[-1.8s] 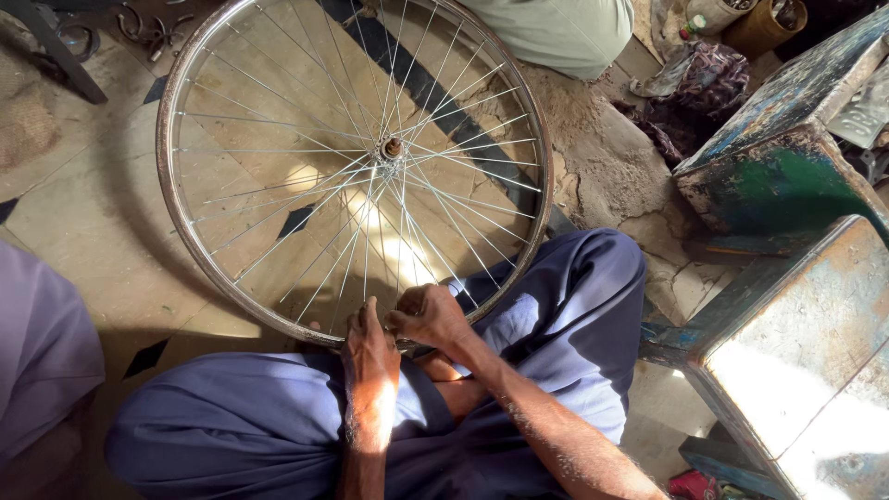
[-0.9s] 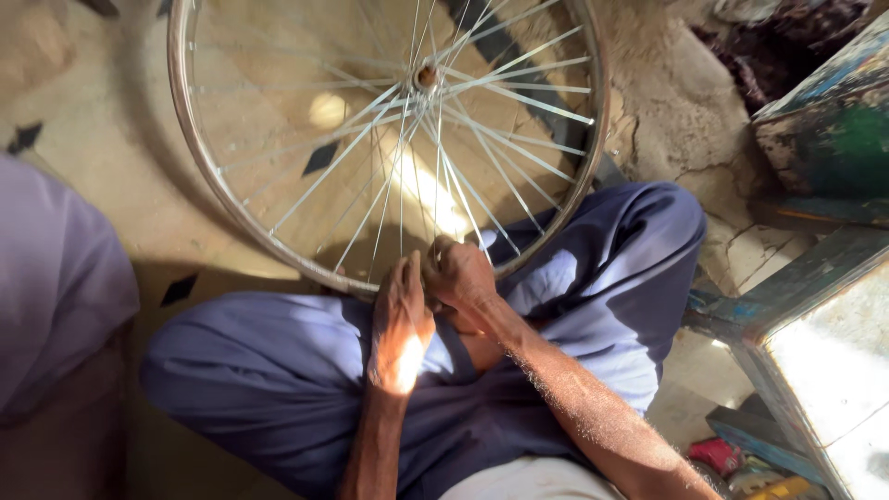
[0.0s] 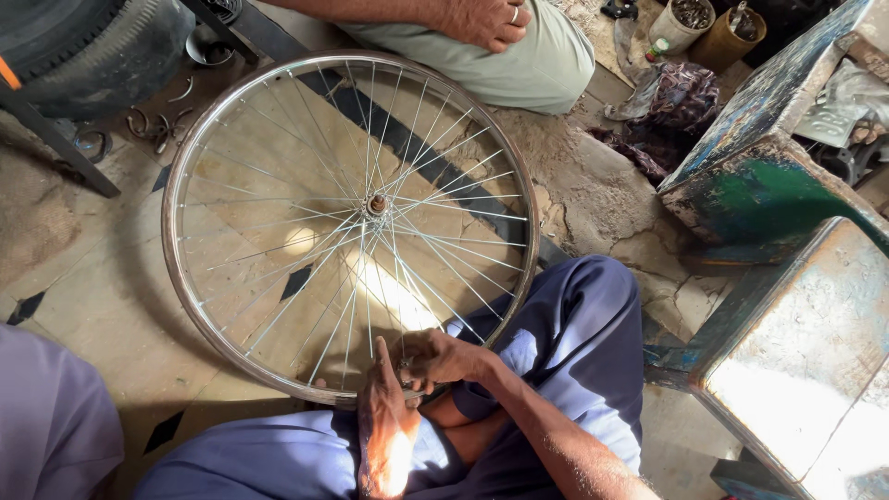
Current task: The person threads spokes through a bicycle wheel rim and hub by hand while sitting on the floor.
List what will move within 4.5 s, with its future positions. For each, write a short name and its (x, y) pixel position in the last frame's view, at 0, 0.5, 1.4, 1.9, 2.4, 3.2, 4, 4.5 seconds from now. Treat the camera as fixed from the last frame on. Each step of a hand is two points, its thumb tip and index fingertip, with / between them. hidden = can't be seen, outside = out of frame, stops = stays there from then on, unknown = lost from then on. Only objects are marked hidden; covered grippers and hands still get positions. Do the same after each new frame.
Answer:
small round metal spoke wrench: (407, 372) (409, 360) hidden hidden (408, 318) (377, 366) (377, 358) (390, 358)
left hand: (407, 400)/(375, 337) (411, 401)/(385, 331) (405, 396)/(376, 338) (399, 397)/(376, 341) (402, 395)/(381, 345) (365, 404)/(355, 376) (346, 340)/(343, 341) (279, 326)/(279, 312)
right hand: (402, 375)/(391, 361) (404, 371)/(414, 358) (396, 369)/(393, 367) (391, 352)/(403, 357) (412, 314)/(408, 329) (392, 389)/(380, 374) (393, 377)/(385, 366) (403, 374)/(396, 367)

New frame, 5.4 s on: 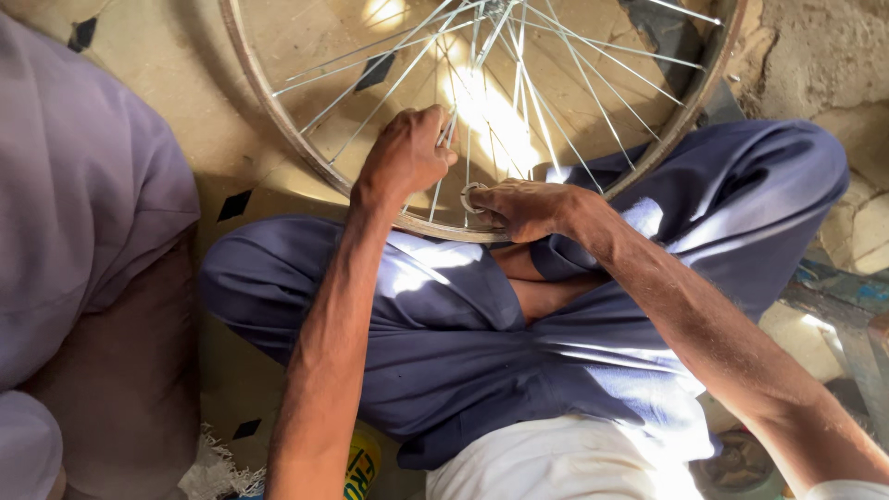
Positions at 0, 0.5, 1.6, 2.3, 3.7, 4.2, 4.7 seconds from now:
spoked metal bicycle wheel: (497, 6) (508, 1) (475, 5) (474, 10) (487, 2) outside outside
small round metal spoke wrench: (475, 197) (481, 195) (464, 191) (465, 190) (576, 136) (512, 180) (502, 173)
left hand: (448, 158)/(441, 143) (428, 101)/(434, 117) (411, 173)/(402, 151) (411, 175)/(402, 153) (492, 210)/(491, 175) (494, 250)/(488, 235) (498, 232)/(499, 223)
right hand: (494, 225)/(485, 217) (504, 236)/(487, 216) (481, 227)/(472, 206) (475, 227)/(469, 203) (548, 167)/(570, 151) (506, 214)/(511, 188) (498, 218)/(496, 197)

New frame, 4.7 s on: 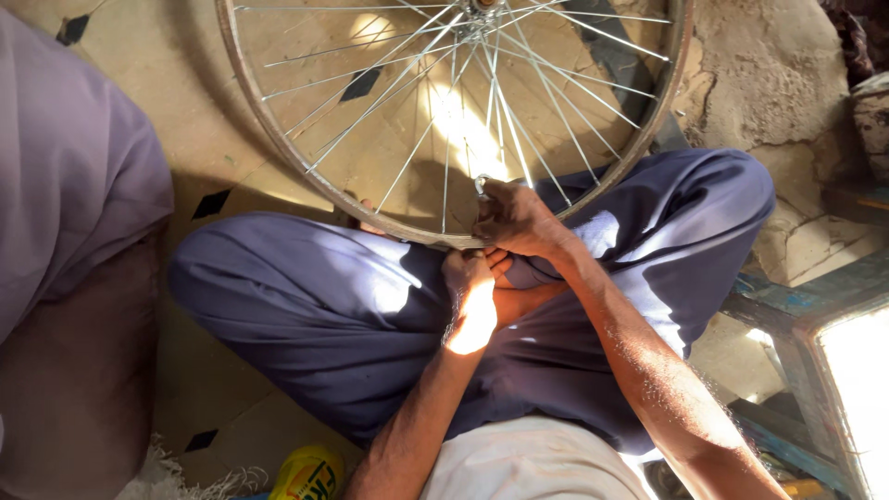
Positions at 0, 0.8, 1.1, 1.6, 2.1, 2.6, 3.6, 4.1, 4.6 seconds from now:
spoked metal bicycle wheel: (476, 12) (491, 28) (473, 34) (471, 27) (471, 23) (473, 25) (478, 11) (470, 23) (477, 15)
small round metal spoke wrench: (485, 186) (464, 172) (453, 175) (416, 188) (414, 190) (418, 188) (560, 136) (477, 174) (429, 202)
left hand: (478, 245)/(479, 237) (451, 232)/(448, 222) (448, 230)/(436, 219) (439, 232)/(433, 220) (435, 232)/(431, 222) (442, 233)/(438, 224) (496, 240)/(491, 236) (437, 216)/(449, 197) (413, 214)/(404, 173)
right hand: (479, 228)/(478, 208) (465, 203)/(459, 195) (456, 213)/(452, 194) (433, 212)/(421, 200) (431, 220)/(427, 207) (435, 216)/(428, 204) (529, 171)/(537, 163) (475, 207)/(476, 191) (452, 234)/(436, 215)

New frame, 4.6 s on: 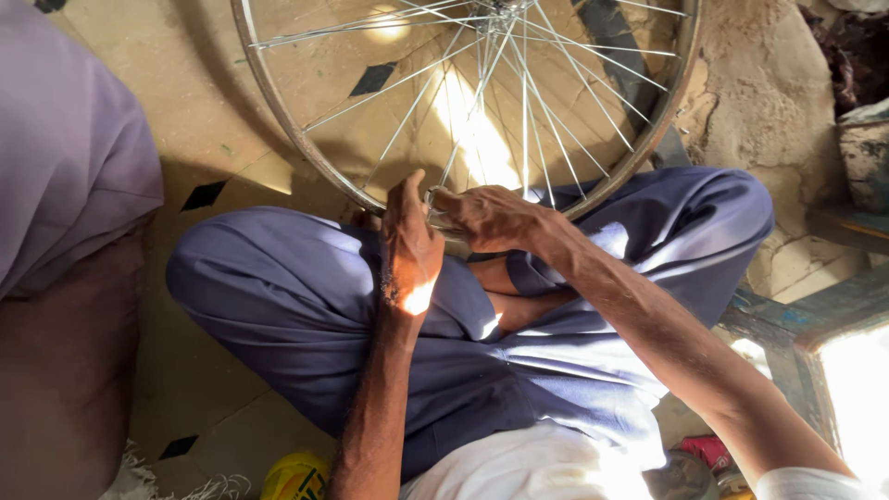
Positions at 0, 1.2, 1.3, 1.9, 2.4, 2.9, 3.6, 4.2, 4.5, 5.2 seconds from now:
spoked metal bicycle wheel: (500, 10) outside outside outside outside (504, 3) (503, 8) (491, 14) (495, 18) outside
small round metal spoke wrench: (438, 200) (435, 196) (432, 199) (571, 146) (570, 151) (556, 151) (558, 153) (536, 167) (490, 194) (497, 182)
left hand: (423, 211)/(418, 168) (415, 196)/(414, 166) (415, 198)/(414, 167) (455, 225)/(455, 183) (478, 219)/(468, 183) (467, 217)/(467, 195) (475, 217)/(455, 195) (458, 196)/(452, 206) (448, 196)/(459, 185) (476, 179)/(482, 171)
right hand: (460, 233)/(444, 214) (456, 232)/(447, 216) (452, 233)/(452, 221) (546, 158)/(563, 155) (541, 166)/(560, 161) (530, 175)/(551, 166) (534, 177)/(551, 166) (515, 201)/(529, 181) (485, 219)/(483, 201) (475, 213)/(494, 195)

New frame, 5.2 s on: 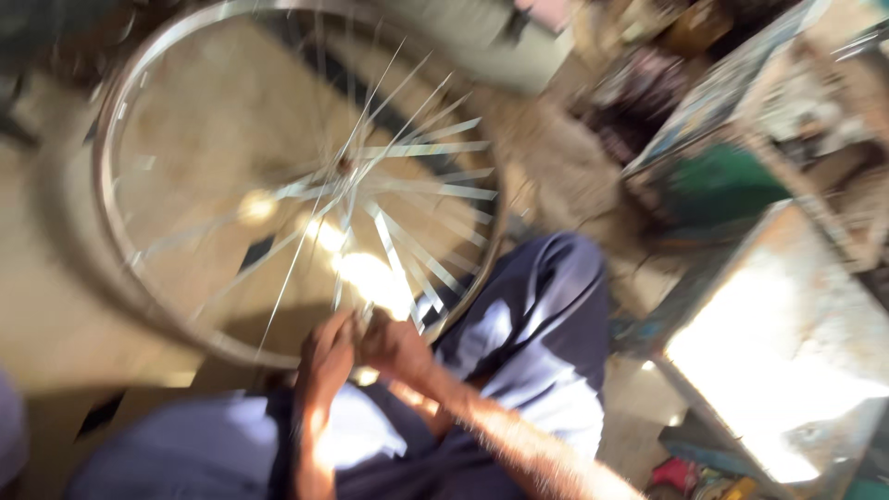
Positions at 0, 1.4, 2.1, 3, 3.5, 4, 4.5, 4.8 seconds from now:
spoked metal bicycle wheel: (340, 174) (333, 187) (325, 179) (327, 184) (325, 209) (321, 209) (305, 202) (310, 202)
small round metal spoke wrench: (365, 317) (359, 322) (355, 317) (363, 315) (353, 328) stops
left hand: (344, 321)/(350, 312) (346, 328)/(347, 318) (343, 324)/(347, 315) (351, 362)/(342, 340) (326, 363)/(325, 333) (331, 360)/(318, 332) (326, 356)/(315, 332) (330, 356)/(314, 326)
right hand: (354, 350)/(368, 327) (350, 360)/(359, 331) (347, 352)/(358, 324) (348, 343)/(362, 335) (351, 362)/(360, 346) (351, 360)/(361, 340) (351, 356)/(354, 339) (358, 353)/(363, 343)

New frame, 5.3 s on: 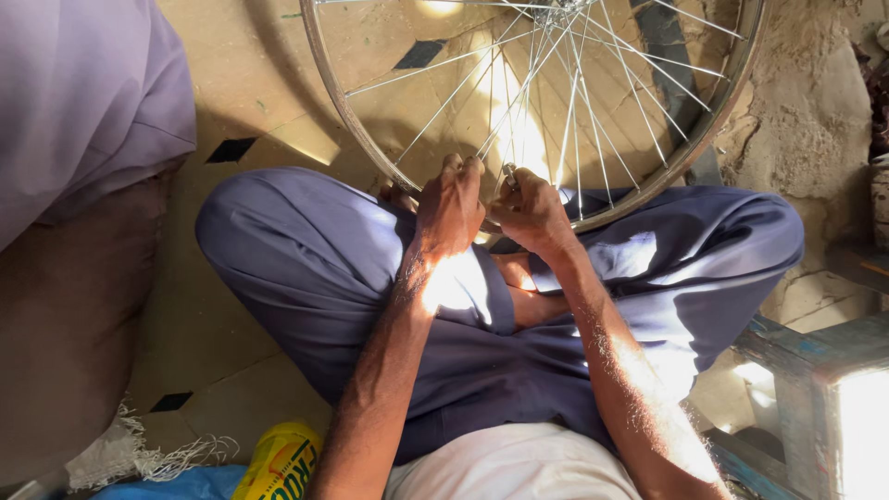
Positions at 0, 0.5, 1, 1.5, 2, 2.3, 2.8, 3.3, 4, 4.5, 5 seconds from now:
spoked metal bicycle wheel: (556, 11) (553, 11) (560, 6) outside outside outside outside (566, 5) (562, 8) (567, 1) (552, 5)
small round metal spoke wrench: (508, 175) (509, 173) (508, 172) (509, 173) (513, 173) (515, 169) (510, 172) (522, 165) (526, 180) (534, 180) (521, 181)
left hand: (472, 193)/(474, 166) (471, 194)/(475, 169) (472, 195)/(474, 176) (479, 182)/(474, 174) (489, 181)/(485, 171) (493, 178)/(489, 167) (476, 178)/(479, 168) (466, 195)/(476, 184) (478, 238)/(470, 226) (480, 233)/(474, 225) (475, 227)/(485, 228)
right hand: (491, 208)/(506, 201) (484, 211)/(507, 199) (488, 210)/(500, 189) (486, 210)/(504, 196) (491, 208)/(506, 191) (493, 202)/(508, 187) (479, 202)/(501, 187) (499, 193)/(513, 180) (512, 204)/(517, 192) (522, 210)/(527, 193) (507, 208)/(517, 190)

